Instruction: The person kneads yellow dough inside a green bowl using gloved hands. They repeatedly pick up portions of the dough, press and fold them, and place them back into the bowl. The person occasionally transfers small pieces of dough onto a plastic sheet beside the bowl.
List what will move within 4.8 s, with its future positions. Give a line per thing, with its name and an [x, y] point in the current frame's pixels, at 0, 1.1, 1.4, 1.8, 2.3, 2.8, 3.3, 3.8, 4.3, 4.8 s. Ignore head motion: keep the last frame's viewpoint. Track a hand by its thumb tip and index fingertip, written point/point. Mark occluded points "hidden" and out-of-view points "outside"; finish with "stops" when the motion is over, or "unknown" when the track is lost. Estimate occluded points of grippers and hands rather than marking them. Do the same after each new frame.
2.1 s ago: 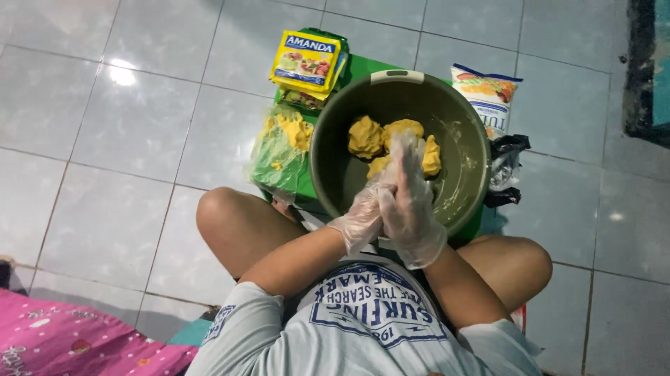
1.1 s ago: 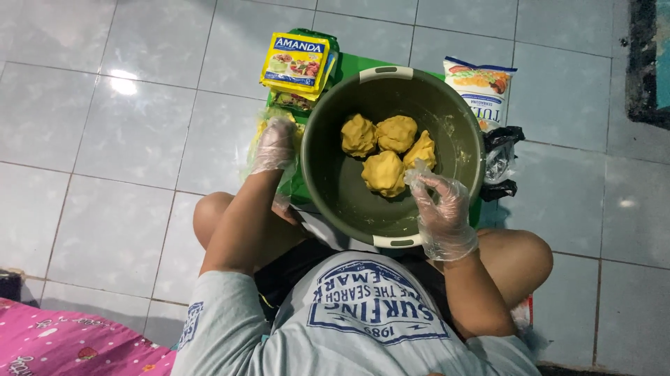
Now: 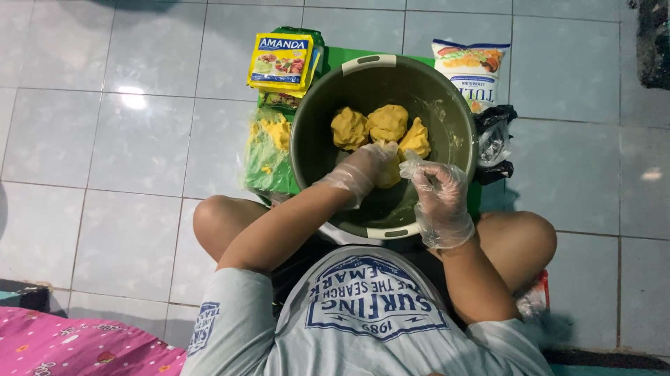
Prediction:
left hand: [378, 171]/[384, 155] [284, 141]/[284, 136] [277, 140]/[283, 137] [294, 115]/[306, 103] [387, 169]/[379, 155] [371, 140]/[371, 117] [252, 80]/[264, 82] [252, 89]/[262, 89] [257, 88]/[267, 88] [264, 90]/[273, 89]
right hand: [412, 169]/[415, 170] [405, 168]/[409, 169] [405, 167]/[408, 169] [411, 167]/[413, 170] [412, 168]/[417, 170] [492, 148]/[491, 147] [463, 142]/[465, 142] [486, 147]/[487, 152] [481, 147]/[487, 152] [393, 135]/[398, 140]

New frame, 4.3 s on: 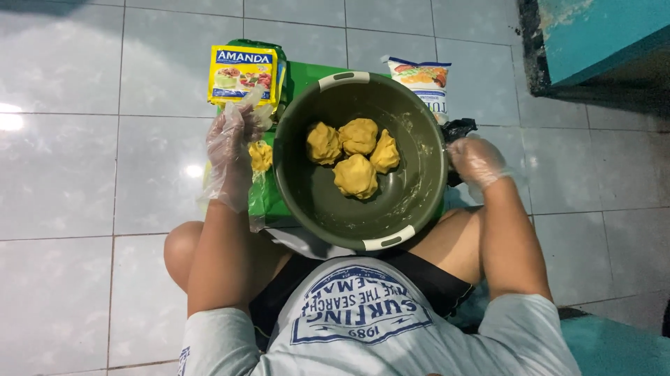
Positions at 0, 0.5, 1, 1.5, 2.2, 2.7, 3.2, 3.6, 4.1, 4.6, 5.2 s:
large yellow dough ball: [356, 176] [356, 176] [356, 176] [356, 176] [350, 179] [366, 150] [353, 173] [334, 183] [337, 182] [339, 187] [338, 189]
left hand: [238, 107]/[246, 106] [245, 108]/[252, 107] [243, 107]/[250, 107] [245, 113]/[251, 115] [309, 126]/[293, 109] [300, 122]/[292, 109] [291, 115]/[279, 104] stops
right hand: [452, 154]/[455, 158] [394, 150]/[398, 155] [343, 106]/[351, 110] [385, 108]/[393, 102] [351, 195]/[338, 159] [356, 172]/[372, 116] [411, 164]/[408, 152] [321, 193]/[347, 167] [335, 201]/[340, 165] [360, 205]/[370, 186] [335, 196]/[337, 173]

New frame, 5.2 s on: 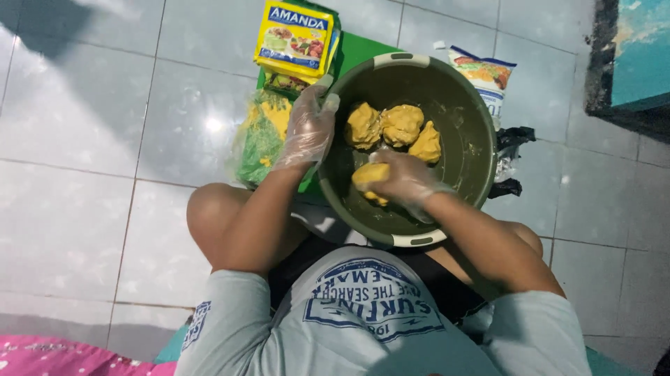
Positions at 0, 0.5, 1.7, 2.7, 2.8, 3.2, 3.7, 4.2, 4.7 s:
large yellow dough ball: [373, 182] [372, 181] [372, 181] [493, 141] [418, 162] [373, 180] [389, 171] [371, 173] [368, 173]
right hand: [369, 189]/[374, 164] [402, 163]/[418, 158] [395, 195]/[402, 177] [457, 162]/[533, 131] [409, 187]/[449, 148] [372, 178]/[382, 160] [395, 183]/[395, 154] [397, 206]/[409, 188] [349, 186]/[372, 157]

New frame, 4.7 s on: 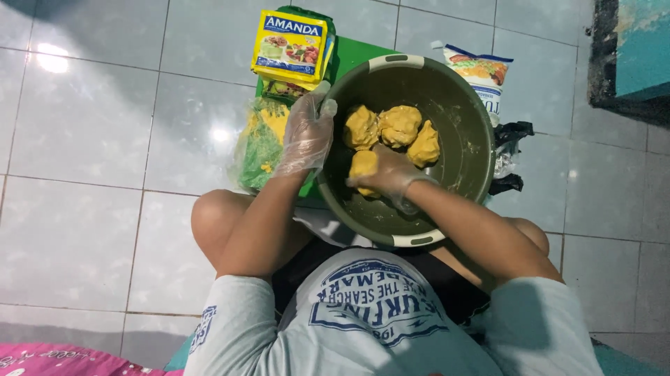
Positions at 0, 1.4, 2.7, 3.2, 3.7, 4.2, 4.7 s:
large yellow dough ball: [366, 172] [367, 178] [367, 189] [433, 141] [373, 182] [382, 172] [373, 173]
right hand: [348, 185]/[371, 156] [364, 188]/[368, 164] [356, 199]/[360, 168] [412, 188]/[456, 123] [359, 183]/[377, 161] [374, 182]/[381, 156] [393, 208]/[409, 132]

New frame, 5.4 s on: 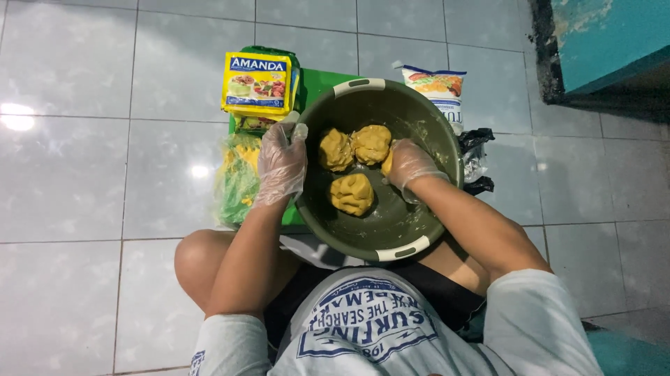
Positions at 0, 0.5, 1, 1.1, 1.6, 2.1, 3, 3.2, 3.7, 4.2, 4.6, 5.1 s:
small yellow dough piece: [389, 163] [509, 113] [390, 188] [388, 188] [393, 174] [399, 175] [397, 174] [464, 141] [390, 196] [386, 192] [450, 156] [384, 195]
right hand: [385, 177]/[398, 155] [452, 145]/[524, 96] [401, 194]/[405, 169] [383, 204]/[388, 170] [382, 199]/[392, 169] [414, 197]/[430, 159] [398, 191]/[393, 163] [454, 159]/[459, 117] [409, 187]/[398, 158] [395, 202]/[385, 185] [451, 196]/[454, 134] [380, 214]/[380, 182]

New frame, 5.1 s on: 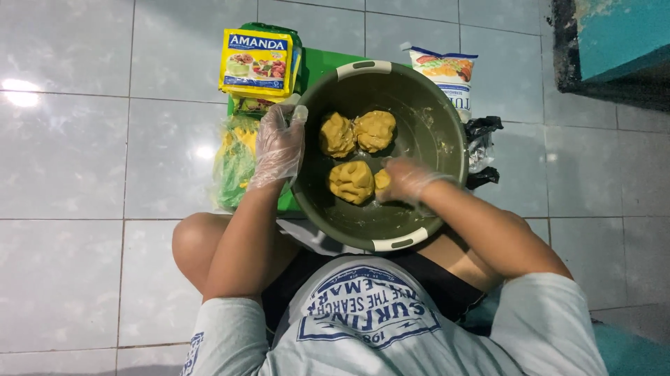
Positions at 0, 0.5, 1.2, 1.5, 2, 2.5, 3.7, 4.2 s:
large yellow dough ball: [351, 181] [351, 181] [351, 181] [351, 181] [351, 181] [351, 181] [377, 149] [333, 181]
small yellow dough piece: [384, 183] [441, 134] [389, 166] [382, 163] [480, 119] [390, 166] stops
right hand: [380, 203]/[381, 170] [435, 151]/[442, 119] [386, 177]/[399, 155] [380, 176]/[392, 168] [459, 136]/[495, 97] [360, 207]/[353, 162] [367, 195]/[382, 136] [366, 157]/[367, 103]

